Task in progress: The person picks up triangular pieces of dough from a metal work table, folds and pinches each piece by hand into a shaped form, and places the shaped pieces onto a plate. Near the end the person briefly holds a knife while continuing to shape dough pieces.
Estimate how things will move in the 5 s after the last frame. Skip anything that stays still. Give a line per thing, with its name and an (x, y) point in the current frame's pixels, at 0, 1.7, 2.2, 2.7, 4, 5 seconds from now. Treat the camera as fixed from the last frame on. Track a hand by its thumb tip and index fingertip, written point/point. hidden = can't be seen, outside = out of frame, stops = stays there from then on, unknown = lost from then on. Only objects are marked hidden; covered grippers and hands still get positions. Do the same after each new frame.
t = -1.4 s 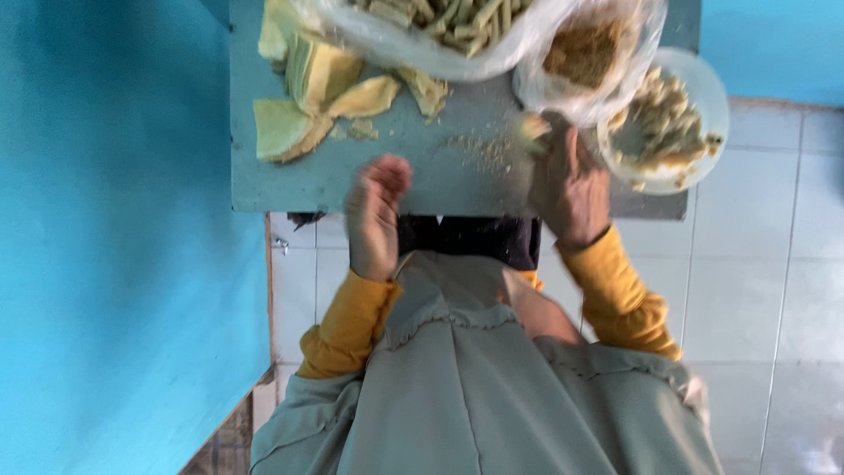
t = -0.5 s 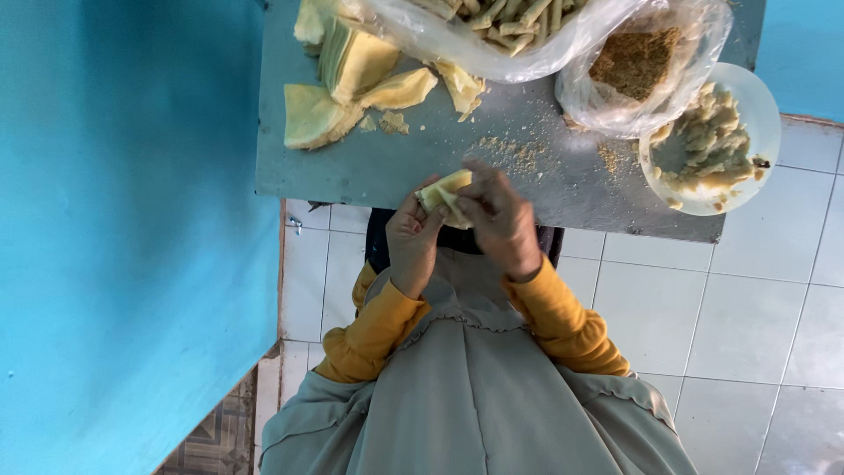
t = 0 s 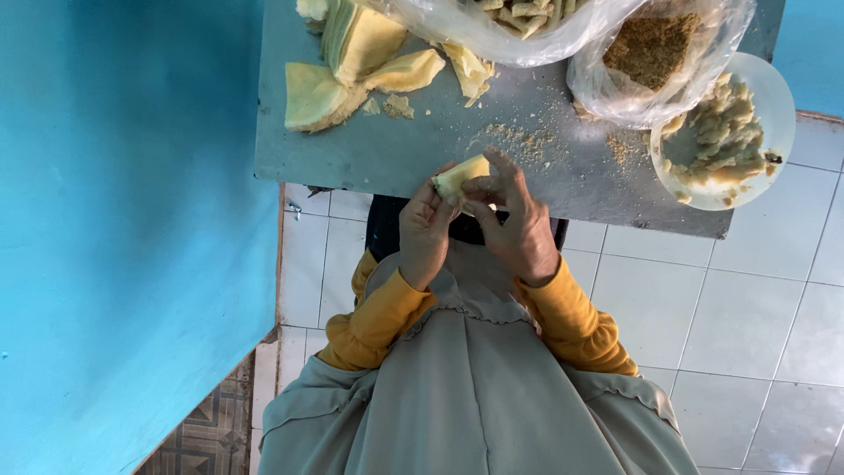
stack of triangular dough sheets: (463, 178) (457, 194) (436, 188) (424, 194) (411, 212) (442, 214)
long kitchen knife: hidden hidden hidden hidden (560, 178) (542, 185)
left hand: (458, 198)/(453, 164) (437, 199)/(435, 180) (417, 195)/(413, 176) (405, 202)/(402, 179) (394, 221)/(389, 205) (419, 219)/(418, 205)

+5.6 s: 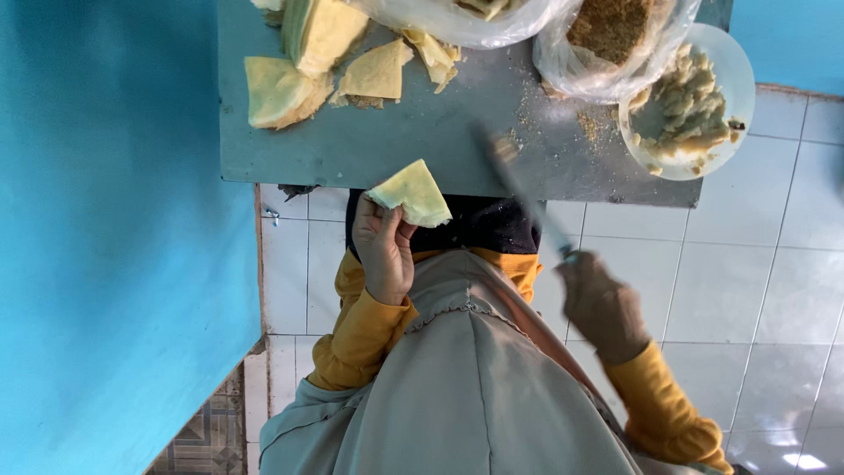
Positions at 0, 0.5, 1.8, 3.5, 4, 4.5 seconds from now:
stack of triangular dough sheets: (413, 194) (425, 184) (415, 121) (415, 121) (420, 120) (431, 136)
long kitchen knife: (526, 197) (533, 192) (465, 137) outside outside outside
left hand: (394, 204)/(389, 185) (406, 195)/(400, 177) (478, 210)/(488, 204) (533, 109)/(526, 62) (418, 132)/(399, 92) (424, 128)/(407, 107)
right hand: (564, 265)/(578, 260) (578, 260)/(584, 261) (516, 206)/(511, 185) outside unknown

